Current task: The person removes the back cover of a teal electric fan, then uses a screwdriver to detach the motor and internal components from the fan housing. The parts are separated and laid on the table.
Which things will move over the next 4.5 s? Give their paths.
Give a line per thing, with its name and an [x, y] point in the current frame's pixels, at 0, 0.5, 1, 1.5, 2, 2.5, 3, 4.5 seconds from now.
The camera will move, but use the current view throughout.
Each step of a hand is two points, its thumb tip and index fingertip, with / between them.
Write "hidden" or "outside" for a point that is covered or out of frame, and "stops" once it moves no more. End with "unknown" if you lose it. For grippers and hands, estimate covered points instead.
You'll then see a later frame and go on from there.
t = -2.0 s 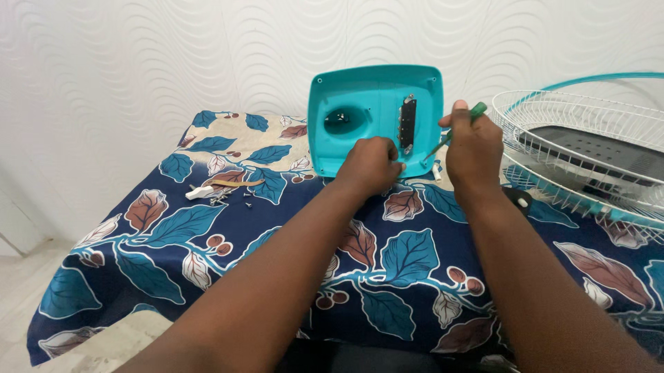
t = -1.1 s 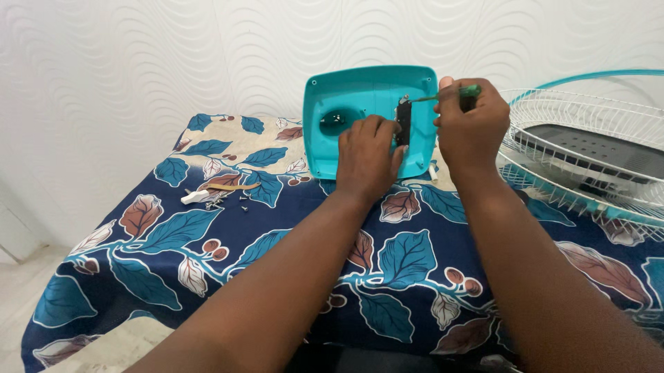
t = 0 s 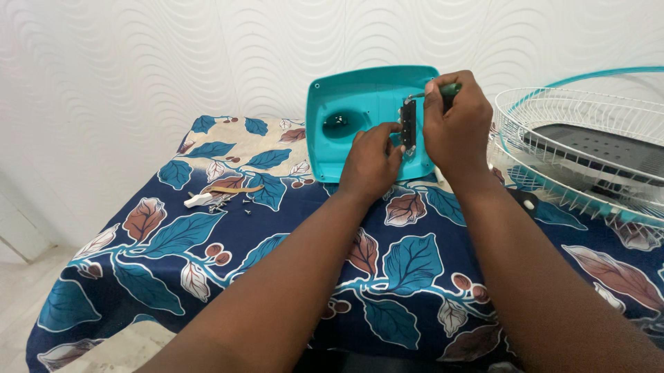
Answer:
green-handled screwdriver: [442, 92] [449, 100] [435, 116] [436, 117] [438, 119] [434, 109] [443, 102] [442, 108]
right hand: [430, 84]/[437, 87] [431, 87]/[444, 100] [424, 110]/[424, 102] [421, 109]/[428, 108] [423, 104]/[439, 123] [424, 116]/[433, 105] [427, 104]/[441, 96] [428, 91]/[429, 100]

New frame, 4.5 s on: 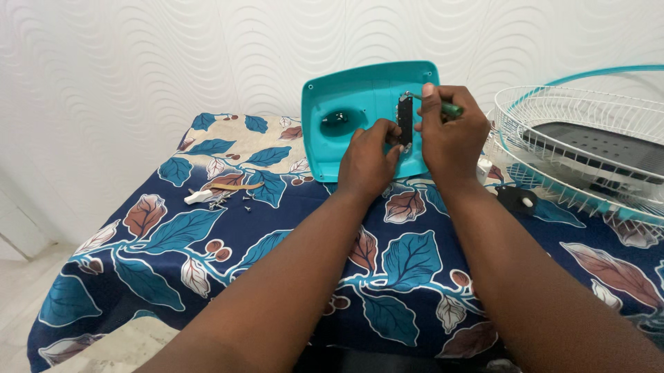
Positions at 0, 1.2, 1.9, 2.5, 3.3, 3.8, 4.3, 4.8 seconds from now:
right hand: [426, 89]/[428, 97] [422, 100]/[426, 98] [427, 95]/[435, 97] [425, 91]/[437, 97] [428, 89]/[432, 98] [420, 105]/[427, 99] [428, 90]/[439, 107] [421, 110]/[421, 100]

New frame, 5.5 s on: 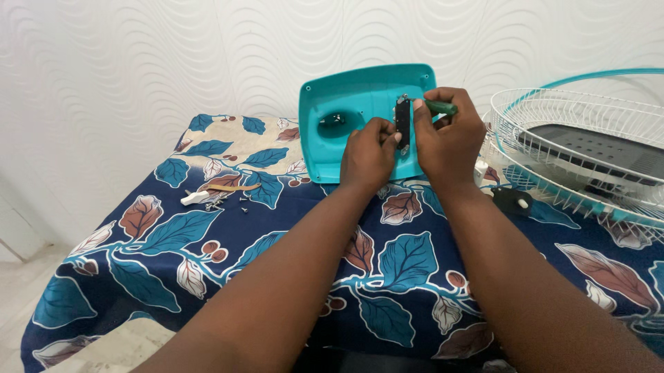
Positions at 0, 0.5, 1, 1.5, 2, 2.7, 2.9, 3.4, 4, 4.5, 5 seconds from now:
green-handled screwdriver: [436, 106] [434, 109] [433, 111] [441, 98] [441, 98] [439, 104] [439, 105] [434, 110] [431, 111] [460, 110] [465, 113]
left hand: [399, 137]/[393, 132] [399, 136]/[393, 132] [400, 136]/[395, 131] [399, 135]/[393, 129] [399, 135]/[395, 130] [398, 135]/[394, 129] [399, 135]/[394, 129] [398, 136]/[391, 123] [399, 138]/[395, 133] [401, 139]/[393, 129] [431, 200]/[419, 188]
right hand: [419, 103]/[429, 99] [423, 101]/[424, 92] [418, 108]/[422, 95] [421, 90]/[427, 91] [419, 89]/[426, 90] [417, 97]/[430, 94] [419, 96]/[423, 98] [422, 110]/[426, 102] [416, 104]/[423, 99] [454, 90]/[449, 100] [456, 83]/[453, 109]

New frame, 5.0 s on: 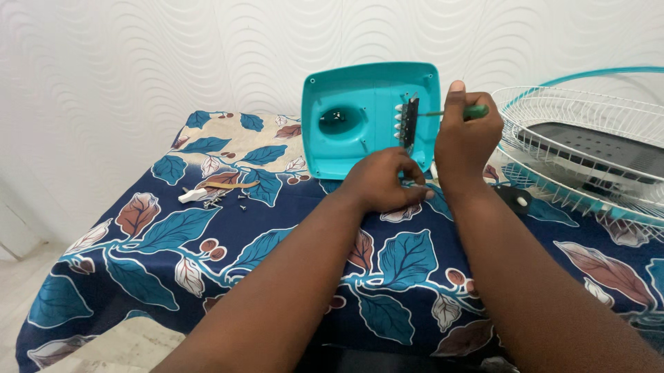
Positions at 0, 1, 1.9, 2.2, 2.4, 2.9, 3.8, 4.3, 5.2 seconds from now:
green-handled screwdriver: [464, 112] [432, 120] [463, 126] [447, 190] [472, 164] [490, 158] [417, 125] [408, 129] [422, 127]
black switch block with white push buttons: [409, 122] [410, 113] [432, 119] [443, 137] [441, 151] [460, 161] [462, 170] [463, 176] [463, 176]
left hand: [430, 199]/[417, 187] [420, 195]/[415, 186] [410, 175]/[411, 163] [411, 171]/[415, 149] [415, 171]/[419, 152] [418, 179]/[415, 166] [406, 171]/[401, 160] [394, 164]/[397, 154] [393, 167]/[386, 156]
right hand: [456, 81]/[452, 107] [405, 124]/[419, 112] [437, 119]/[435, 119] [450, 141]/[445, 143] [448, 156]/[450, 159] [476, 161]/[481, 156] [395, 127]/[399, 127] [387, 120]/[390, 133] [411, 114]/[403, 136]

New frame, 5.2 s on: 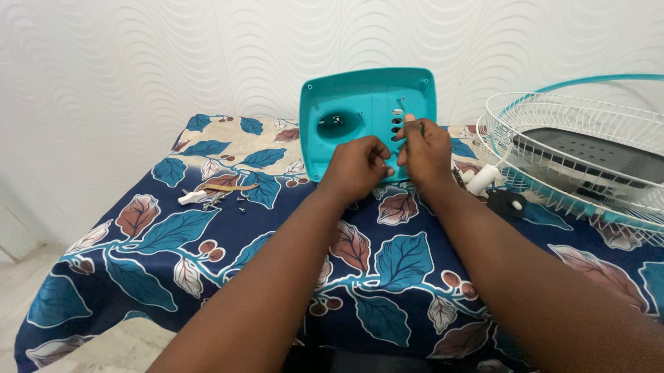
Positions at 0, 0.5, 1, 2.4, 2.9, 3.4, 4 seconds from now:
teal plastic fan base with stand: [367, 123] [367, 123] [367, 123] [364, 123] [315, 126] [304, 118] [302, 113]
green-handled screwdriver: [418, 130] [417, 129] [420, 127] [446, 124] hidden hidden [385, 147]
left hand: [389, 168]/[383, 158] [276, 191]/[274, 180] [239, 179]/[241, 177] [305, 144]/[303, 135] [258, 127]/[252, 121] [301, 120]/[281, 105] [348, 160]/[317, 93]
right hand: [407, 116]/[400, 138] [403, 115]/[397, 138] [406, 113]/[399, 136] [436, 109]/[437, 120] [386, 125]/[376, 145] [354, 147]/[346, 144] [360, 147]/[370, 154]

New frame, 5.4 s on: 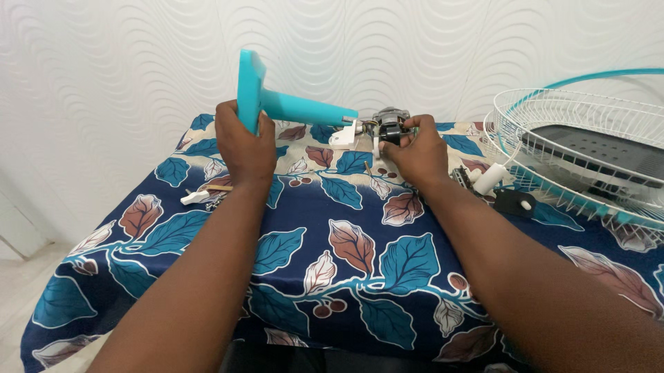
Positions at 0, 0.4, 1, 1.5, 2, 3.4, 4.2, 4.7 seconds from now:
teal plastic fan base with stand: [268, 102] [256, 99] [243, 100] [250, 100] [241, 99] [248, 104] stops
green-handled screwdriver: [411, 135] [409, 138] [423, 134] [427, 135] [429, 133] [422, 132] stops
left hand: [264, 114]/[243, 108] [252, 113]/[230, 111] [237, 114]/[214, 114] [243, 114]/[217, 115] [231, 117]/[195, 106] [331, 117]/[331, 127] [343, 120]/[341, 132] [374, 158]/[347, 150]
right hand: [382, 146]/[408, 128] [387, 143]/[407, 137] [400, 135]/[421, 134] [404, 132]/[422, 134] [406, 128]/[421, 131] [395, 141]/[421, 133] [393, 145]/[413, 138] [396, 148]/[410, 144]

